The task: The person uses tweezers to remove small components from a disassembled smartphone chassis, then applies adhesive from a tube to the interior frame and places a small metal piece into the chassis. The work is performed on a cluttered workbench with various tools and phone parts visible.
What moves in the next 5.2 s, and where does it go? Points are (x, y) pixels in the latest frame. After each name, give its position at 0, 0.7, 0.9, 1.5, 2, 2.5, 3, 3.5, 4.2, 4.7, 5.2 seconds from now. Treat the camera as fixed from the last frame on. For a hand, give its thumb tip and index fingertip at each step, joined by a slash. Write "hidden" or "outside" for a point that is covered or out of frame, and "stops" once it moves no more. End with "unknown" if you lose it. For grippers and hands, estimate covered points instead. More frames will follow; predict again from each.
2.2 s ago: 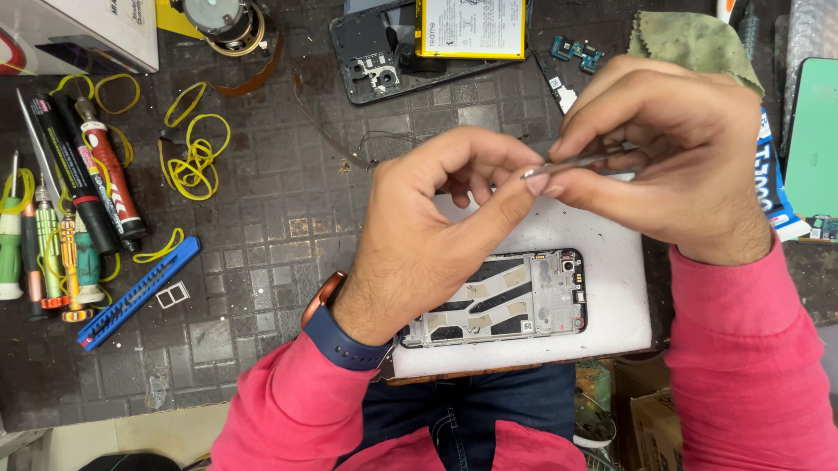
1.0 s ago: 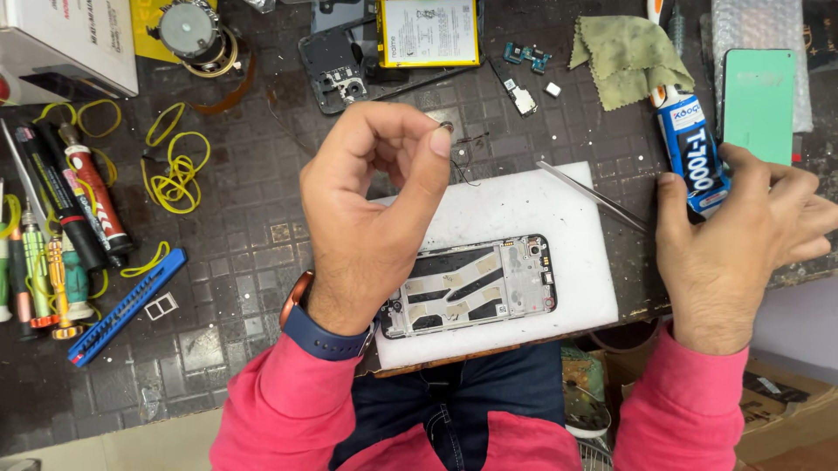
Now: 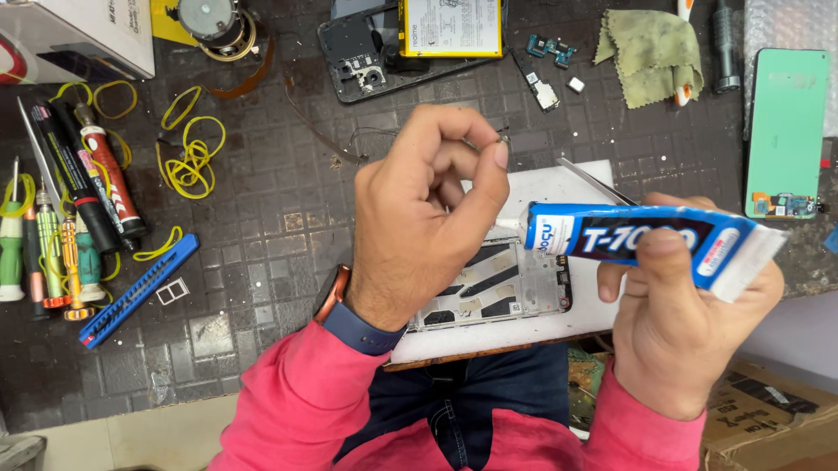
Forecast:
blue T-7000 glue tube: (642, 239) (648, 238) (654, 233) (561, 281) (483, 270) (478, 273) (474, 276) (479, 282) (575, 281) (790, 262) (675, 261)
small metal phone component: (503, 139) (525, 165) (532, 159) (412, 78) (410, 69) (418, 70) (418, 69) (422, 71) (439, 77) (504, 126) (545, 173)
white glue tube cap: (507, 222) (475, 202) (464, 195) (429, 173) (424, 165) (427, 167) (428, 167) (430, 168) (440, 177) (478, 211) hidden
left hand: (502, 155)/(485, 142) (522, 180)/(509, 156) (528, 172)/(512, 153) (411, 96)/(393, 98) (409, 92)/(395, 93) (417, 89)/(402, 92) (415, 91)/(400, 94) (420, 93)/(406, 96) (435, 100)/(420, 95) (495, 143)/(484, 129) (540, 190)/(526, 170)
right hand: (664, 230)/(660, 220) (699, 235)/(668, 215) (702, 232)/(670, 223) (578, 277)/(556, 261) (488, 258)/(478, 249) (480, 258)/(469, 249) (477, 259)/(462, 250) (477, 263)/(466, 251) (586, 268)/(564, 258) (828, 237)/(792, 248) (700, 257)/(655, 228)

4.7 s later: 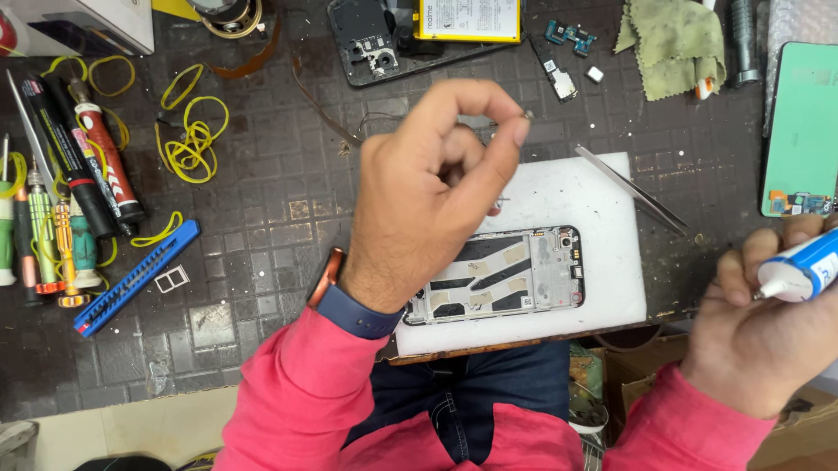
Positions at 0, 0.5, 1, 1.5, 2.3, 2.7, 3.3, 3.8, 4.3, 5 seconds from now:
blue T-7000 glue tube: (812, 266) (697, 262) (685, 267) (686, 265) (682, 268) (669, 279) (674, 276) (659, 272) (801, 153) (749, 128)
small metal phone component: (528, 115) (567, 166) (562, 169) (559, 169) (555, 169) (552, 168) (553, 167) (560, 175) (575, 157) (595, 188)
white glue tube cap: (496, 205) hidden hidden hidden hidden hidden hidden hidden (713, 90) (710, 41)
left hand: (518, 134)/(505, 117) (561, 184)/(546, 163) (559, 187)/(538, 169) (559, 189)/(533, 168) (556, 188)/(529, 167) (556, 185)/(529, 164) (559, 186)/(529, 165) (562, 195)/(533, 174) (561, 171)/(553, 159) (581, 198)/(576, 187)
right hand: outside/(815, 251) (724, 259)/(675, 227) (705, 257)/(669, 239) (704, 258)/(668, 240) (698, 262)/(658, 244) (688, 279)/(694, 260) (684, 265)/(689, 247) (662, 267)/(657, 249) (821, 172)/(798, 144) (702, 223)/(809, 174)

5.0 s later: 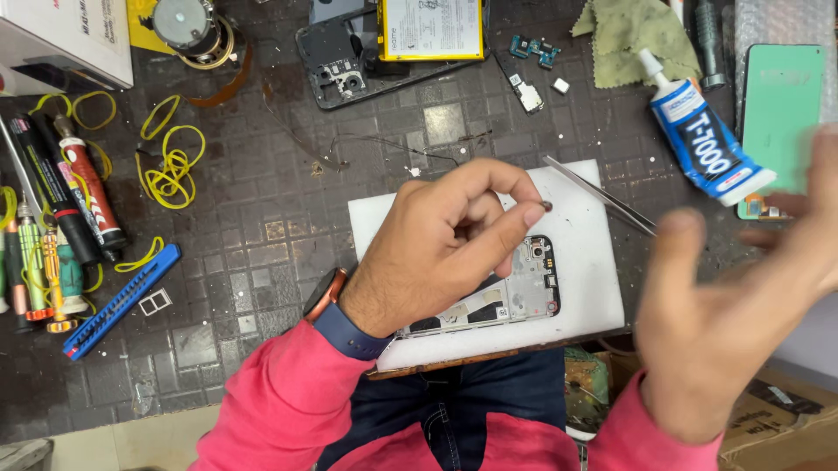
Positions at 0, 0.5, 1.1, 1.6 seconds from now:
small metal phone component: (546, 205) (562, 261) (583, 279) (513, 263)
left hand: (533, 216)/(529, 204) (543, 272)/(548, 256) (527, 268)/(529, 256) (286, 155)/(357, 202)
right hand: (658, 233)/(753, 182) (552, 261)/(577, 250) (584, 285)/(586, 271) (525, 267)/(528, 251)

